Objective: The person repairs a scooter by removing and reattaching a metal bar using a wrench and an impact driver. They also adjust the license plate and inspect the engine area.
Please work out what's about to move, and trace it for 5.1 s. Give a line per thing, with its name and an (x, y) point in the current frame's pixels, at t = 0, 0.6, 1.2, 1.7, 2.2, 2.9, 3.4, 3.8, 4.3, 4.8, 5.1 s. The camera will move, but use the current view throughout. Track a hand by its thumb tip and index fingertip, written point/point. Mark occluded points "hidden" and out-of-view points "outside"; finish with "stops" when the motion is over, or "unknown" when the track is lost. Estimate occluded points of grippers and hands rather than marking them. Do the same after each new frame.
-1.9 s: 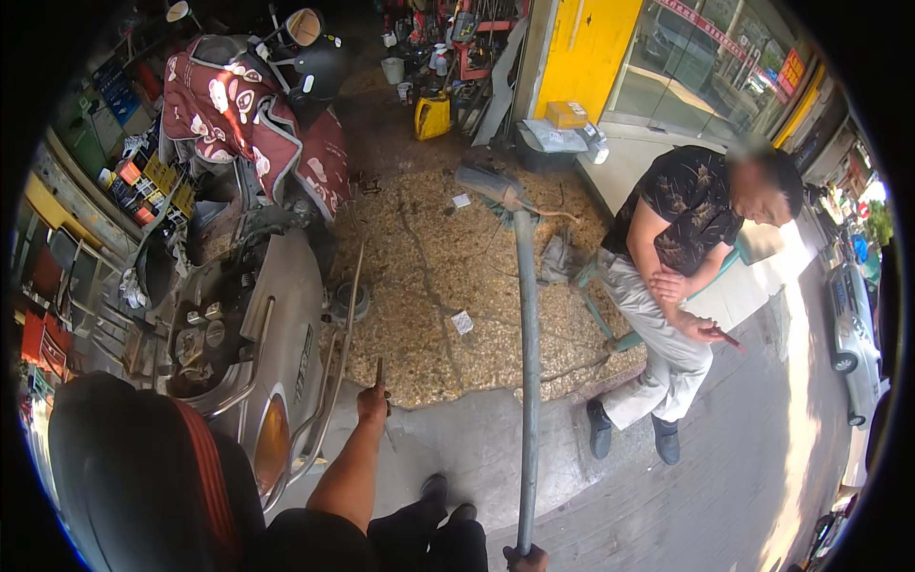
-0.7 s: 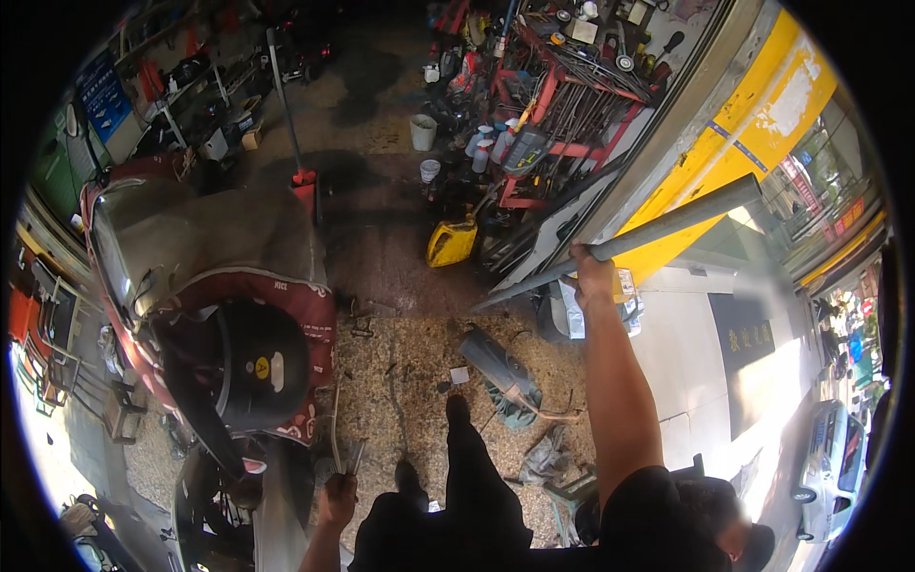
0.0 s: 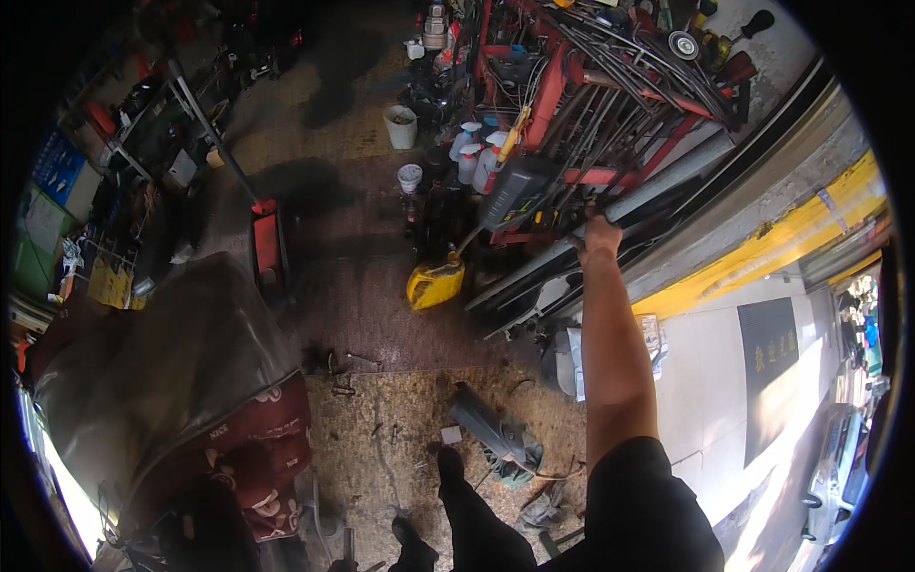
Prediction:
long grey metal pipe: (603, 217) (531, 268) stops
L-shaped socket wrench: (347, 546) (358, 524) (371, 539) (362, 550) (373, 557) (377, 550) stops
round grey engine fan cover: (327, 522) (327, 522) (327, 522) (327, 522) (327, 522) (324, 525) (325, 503) (328, 492) hidden hidden hidden
left hand: (350, 564)/(356, 569) (365, 534)/(369, 540) (383, 541)/(387, 541) (375, 549)/(377, 546) (369, 538)/(368, 535) (334, 529)/(338, 531) (339, 504)/(341, 505) (330, 497)/(329, 494) (368, 557)/(369, 552) outside outside
right hand: (589, 204)/(590, 206) (590, 262)/(594, 275) (434, 495)/(435, 487) (412, 539)/(414, 530) (351, 520)/(339, 514) (339, 518)/(322, 515) (341, 499)/(323, 491) (328, 480)/(318, 476) (380, 549)/(373, 538) outside/(347, 567) outside

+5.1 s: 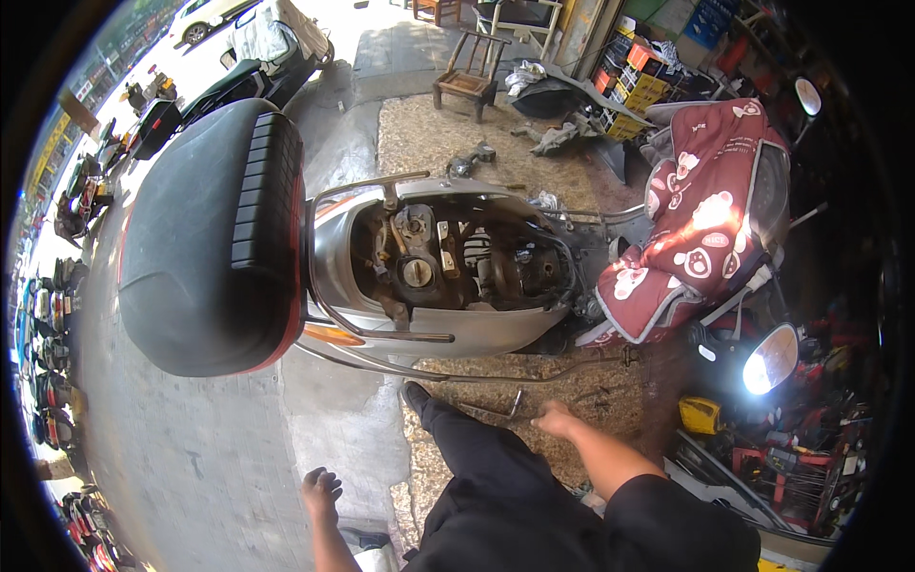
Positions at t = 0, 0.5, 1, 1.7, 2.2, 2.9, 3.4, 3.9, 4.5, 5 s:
left hand: (325, 475)/(323, 469) (255, 485)/(259, 485) (177, 363)/(182, 361) (180, 336)/(183, 337) (183, 211)/(185, 213) (272, 124)/(273, 127) (407, 41)/(408, 44) (400, 65)/(399, 66) (560, 94)/(558, 97) (651, 104)/(649, 106)
right hand: (531, 423)/(540, 415) (433, 393)/(445, 387) (363, 389)/(376, 385) (299, 369)/(301, 375) (268, 295)/(273, 304) (334, 197)/(334, 208) (349, 172)/(342, 177) (454, 156)/(450, 166) (603, 104)/(607, 111) (703, 129)/(701, 133)

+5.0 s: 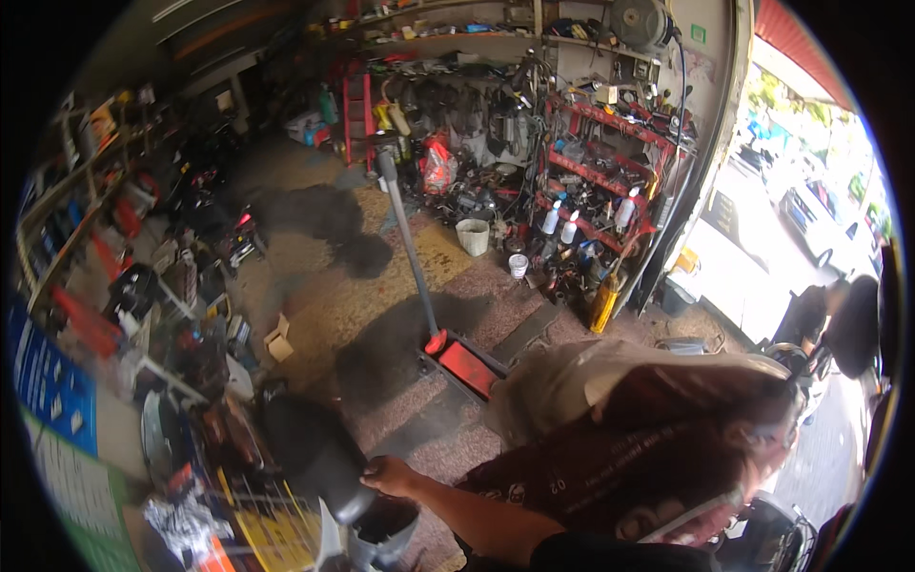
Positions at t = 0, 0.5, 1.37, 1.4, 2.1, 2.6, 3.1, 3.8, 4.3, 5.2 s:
left hand: (343, 561)/(345, 559) (286, 472)/(286, 474) (294, 271)/(294, 275) (294, 274)/(293, 278) (418, 178)/(417, 180) (474, 192)/(473, 193) (525, 209)/(523, 211) (563, 201)/(561, 203) (613, 196)/(614, 199) (560, 198)/(559, 201)
right hand: (357, 474)/(362, 471) (426, 376)/(435, 380) (426, 336)/(432, 347) (427, 341)/(436, 351) (397, 313)/(392, 316) (413, 291)/(408, 295) (448, 294)/(445, 303) (476, 288)/(471, 292) (475, 271)/(469, 272) (500, 267)/(491, 275)

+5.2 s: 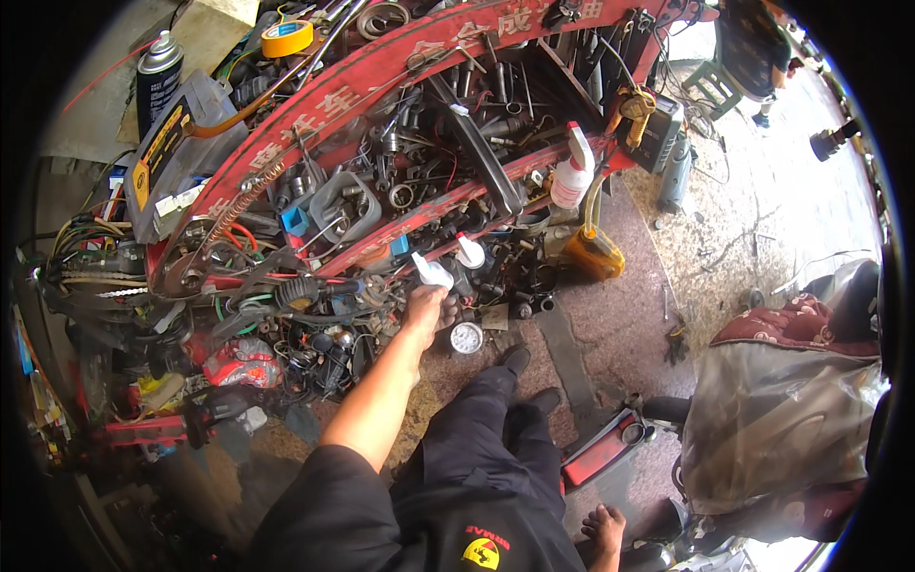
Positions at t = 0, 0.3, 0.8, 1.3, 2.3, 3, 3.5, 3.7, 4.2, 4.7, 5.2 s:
left hand: (442, 288)/(447, 291) (447, 321)/(449, 324) (472, 328)/(469, 330) (459, 371)/(451, 367) (443, 348)/(440, 350) (444, 222)/(429, 202) (460, 227)/(448, 213) (463, 235)/(456, 229) (459, 234)/(448, 223) (436, 228)/(424, 204) (451, 294)/(432, 255)
right hand: (601, 506)/(597, 508) (602, 498)/(599, 499) (595, 497)/(591, 497) (642, 458)/(637, 459) (617, 489)/(614, 487) (635, 479)/(635, 477) (643, 466)/(642, 465) (640, 434)/(641, 432) (635, 444)/(636, 447) (618, 468)/(619, 469) (578, 521)/(574, 523)

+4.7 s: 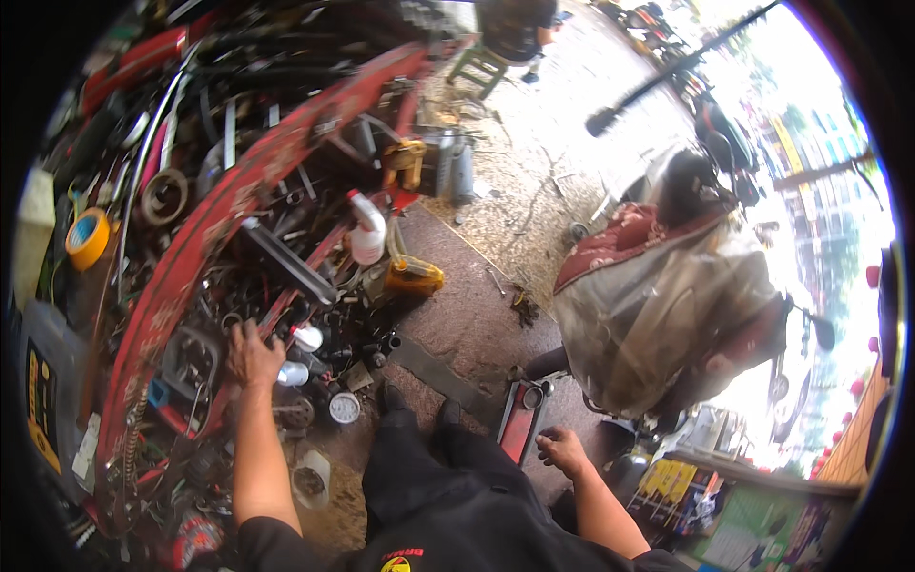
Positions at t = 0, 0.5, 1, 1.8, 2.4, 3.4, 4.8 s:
left hand: (272, 338)/(252, 322) (314, 390)/(281, 365) (354, 429)/(343, 417) (348, 534)/(336, 525) outside (322, 453)/(300, 434) (219, 232)/(185, 236)
right hand: (537, 439)/(539, 438) (539, 491)/(538, 494) (528, 524)/(524, 524) outside (526, 554)/(525, 554) (525, 520)/(524, 516) unknown

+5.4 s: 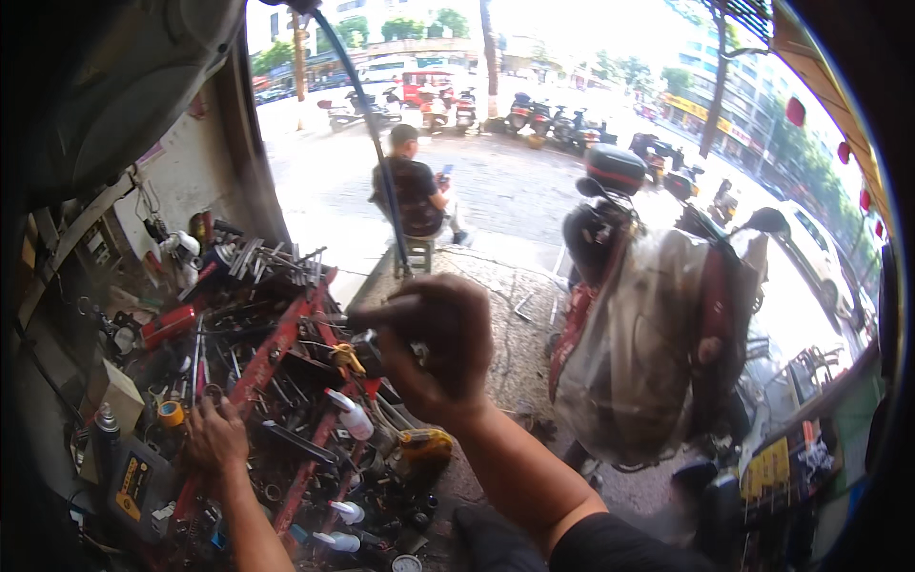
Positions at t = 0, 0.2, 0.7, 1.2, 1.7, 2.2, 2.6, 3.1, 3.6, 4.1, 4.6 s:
long screwdriver with dark handle: (393, 315) (546, 509) (688, 547) (735, 551) (739, 513) (745, 429) (745, 389) (728, 337) (717, 317) (704, 294) (692, 286)
left hand: (221, 401)/(205, 398) (236, 416)/(217, 405) outside outside outside (685, 483)/(678, 489) (746, 371)/(738, 369) (719, 328)/(713, 330) (709, 311)/(705, 314) (696, 298)/(693, 303) (689, 286)/(690, 289)
right hand: (384, 334)/(415, 284) (528, 512)/(544, 492) outside (733, 566)/(736, 564) (744, 523)/(739, 527) (751, 438)/(748, 441) (753, 398)/(750, 402) (738, 343)/(735, 347) (728, 318)/(725, 322) (715, 294)/(711, 297) (704, 285)/(700, 287)

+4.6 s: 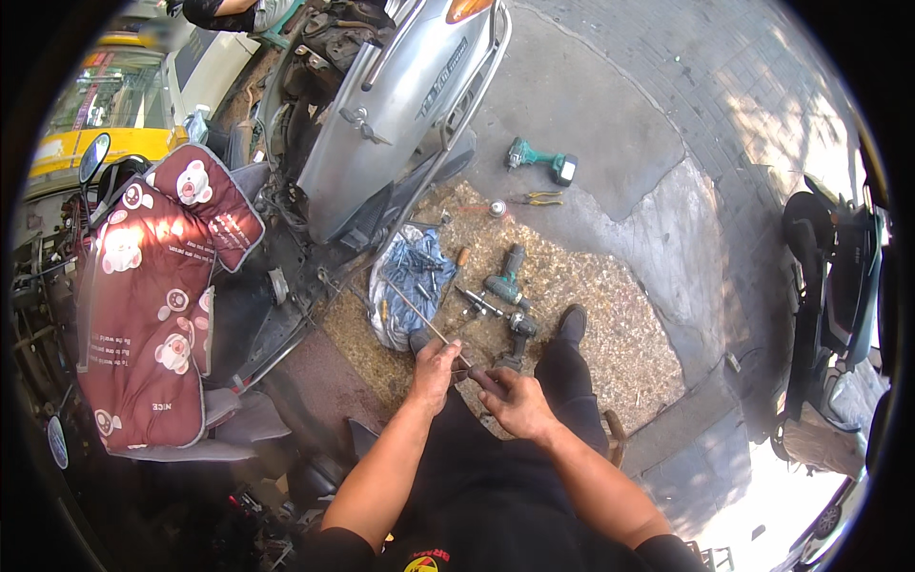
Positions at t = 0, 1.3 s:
long screwdriver with dark handle: (452, 349) (422, 259)
left hand: (455, 340)/(459, 345) (408, 237)/(413, 239)
right hand: (486, 394)/(492, 376) (435, 279)/(433, 258)

